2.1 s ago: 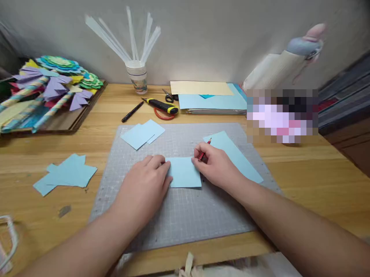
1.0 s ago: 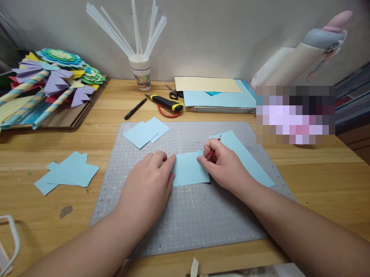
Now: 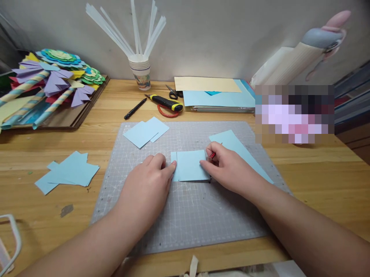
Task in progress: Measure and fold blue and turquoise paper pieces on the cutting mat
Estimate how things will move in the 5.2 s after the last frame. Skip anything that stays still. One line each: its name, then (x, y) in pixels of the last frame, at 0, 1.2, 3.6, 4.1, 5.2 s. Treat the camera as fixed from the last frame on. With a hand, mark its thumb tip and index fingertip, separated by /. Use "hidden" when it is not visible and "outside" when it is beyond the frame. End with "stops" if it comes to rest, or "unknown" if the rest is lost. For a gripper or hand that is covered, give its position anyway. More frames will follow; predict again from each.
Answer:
red and black pencil: (214, 154) (212, 159) (248, 132) (259, 132) (216, 150)
small folded light blue paper: (190, 165) (182, 168) (140, 136) stops
long light blue paper strip: (242, 155) (242, 155) (243, 163) (173, 127) (163, 139)
left hand: (172, 173)/(172, 173) (173, 163)/(170, 141) (236, 129)/(229, 124) (172, 127)/(170, 129) (153, 140)/(144, 126)
right hand: (204, 162)/(211, 161) (201, 173)/(209, 177) (244, 139)/(243, 134) (230, 142)/(230, 128) (205, 145)/(207, 135)

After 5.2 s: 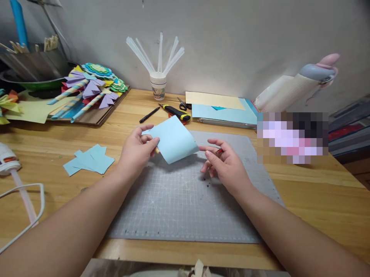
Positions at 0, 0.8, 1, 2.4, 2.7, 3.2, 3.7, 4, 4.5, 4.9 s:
red and black pencil: (216, 155) (277, 153) (203, 183) (215, 155) (214, 158) (211, 153) (210, 154) (208, 154) (207, 169) (209, 160)
long light blue paper strip: (173, 139) (202, 130) (186, 178) (195, 173) (195, 172) (193, 170) stops
left hand: (164, 140)/(157, 129) (162, 138)/(154, 130) (164, 144)/(162, 140) (185, 192)/(196, 193) (184, 192)/(195, 192) (196, 216)/(202, 195) (190, 216)/(194, 198) (188, 214)/(196, 197) (188, 214)/(195, 204) (189, 211)/(197, 198)
right hand: (207, 149)/(209, 143) (237, 158)/(244, 161) (198, 199)/(197, 204) (203, 160)/(209, 159) (202, 166)/(208, 162) (203, 164)/(205, 161) (199, 166)/(201, 163) (197, 166)/(198, 165) (200, 197)/(201, 188) (196, 172)/(197, 171)

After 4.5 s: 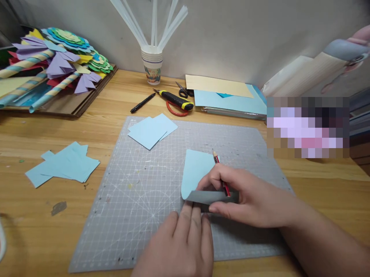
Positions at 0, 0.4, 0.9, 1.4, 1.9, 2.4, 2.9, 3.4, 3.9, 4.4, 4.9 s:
red and black pencil: (222, 174) (222, 160) (218, 154) (219, 153) (220, 152) (220, 151) (219, 151) (219, 151) (222, 149) stops
left hand: (201, 235)/(206, 217) (202, 231)/(209, 210) (198, 230)/(207, 203) (189, 227)/(200, 203) (188, 225)/(198, 204) (188, 227)/(198, 205) (189, 227)/(199, 205) (188, 226)/(188, 210) (181, 223)/(191, 190) (174, 214)/(181, 206) (163, 205)/(184, 198)
right hand: (215, 210)/(217, 200) (206, 175)/(206, 174) (204, 169)/(199, 160) (205, 168)/(200, 159) (206, 166)/(201, 158) (207, 164)/(203, 157) (206, 164)/(202, 157) (206, 164)/(202, 157) (209, 162)/(205, 155) stops

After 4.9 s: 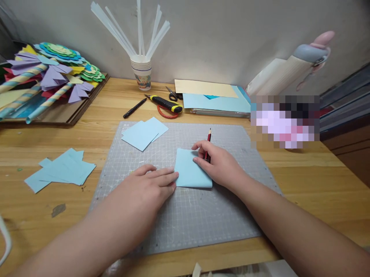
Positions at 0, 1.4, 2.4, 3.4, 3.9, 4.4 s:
red and black pencil: (208, 145) (192, 206) (211, 142) (206, 163) (202, 162) (214, 155)
long light blue paper strip: (193, 169) (193, 169) (192, 169) (175, 215) (174, 217) (177, 225)
left hand: (156, 199)/(176, 193) (162, 200)/(177, 192) (183, 200)/(195, 185) (176, 203)/(165, 186) (178, 202)/(172, 184) (194, 234)/(188, 194)
right hand: (197, 159)/(193, 152) (189, 228)/(177, 196) (198, 155)/(200, 150) (189, 181)/(193, 174) (187, 177)/(191, 173) (197, 162)/(207, 156)

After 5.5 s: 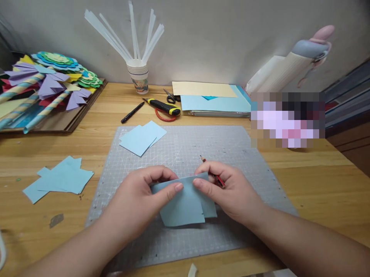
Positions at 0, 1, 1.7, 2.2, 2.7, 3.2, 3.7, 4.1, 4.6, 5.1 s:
red and black pencil: (214, 174) (221, 168) (216, 171) (206, 183) (203, 187) (225, 161) (216, 156) (212, 180) (223, 165) (210, 172)
long light blue paper strip: (184, 201) (186, 189) (179, 194) (192, 236) (188, 241) (199, 200) (188, 194) (189, 212) (185, 199) (174, 173)
left hand: (184, 184)/(177, 189) (176, 172)/(166, 179) (161, 160)/(161, 172) (187, 193)/(184, 202) (181, 206)/(178, 213) (166, 190)/(163, 196) (173, 171)/(171, 174) (182, 197)/(184, 204) (176, 188)/(177, 194) (158, 155)/(154, 153)
right hand: (194, 180)/(197, 181) (200, 170)/(204, 177) (198, 178)/(205, 186) (189, 198)/(196, 205) (190, 204)/(195, 213) (210, 172)/(216, 180) (207, 161)/(212, 170) (199, 194)/(192, 196) (211, 178)/(201, 180) (195, 188)/(199, 190)

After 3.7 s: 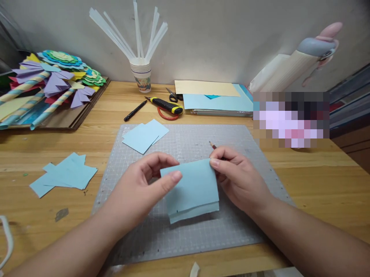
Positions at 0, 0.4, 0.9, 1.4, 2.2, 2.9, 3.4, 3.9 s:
red and black pencil: (219, 154) (215, 177) (226, 163) (213, 169) (236, 137) (211, 164) (208, 157) (207, 154)
long light blue paper strip: (191, 191) (192, 208) (188, 196) (177, 170) (169, 139) (184, 172) (181, 164) (178, 161)
left hand: (176, 168)/(174, 171) (185, 194)/(186, 200) (179, 184)/(179, 191) (162, 152)/(157, 150) (158, 161)/(164, 150) (173, 193)/(179, 198) (166, 172)/(177, 151) (175, 187)/(188, 184)
right hand: (210, 159)/(214, 167) (201, 191)/(194, 192) (213, 176)/(203, 177) (198, 184)/(201, 187) (215, 146)/(214, 147) (210, 227)/(200, 185) (194, 170)/(202, 161) (196, 170)/(202, 165)

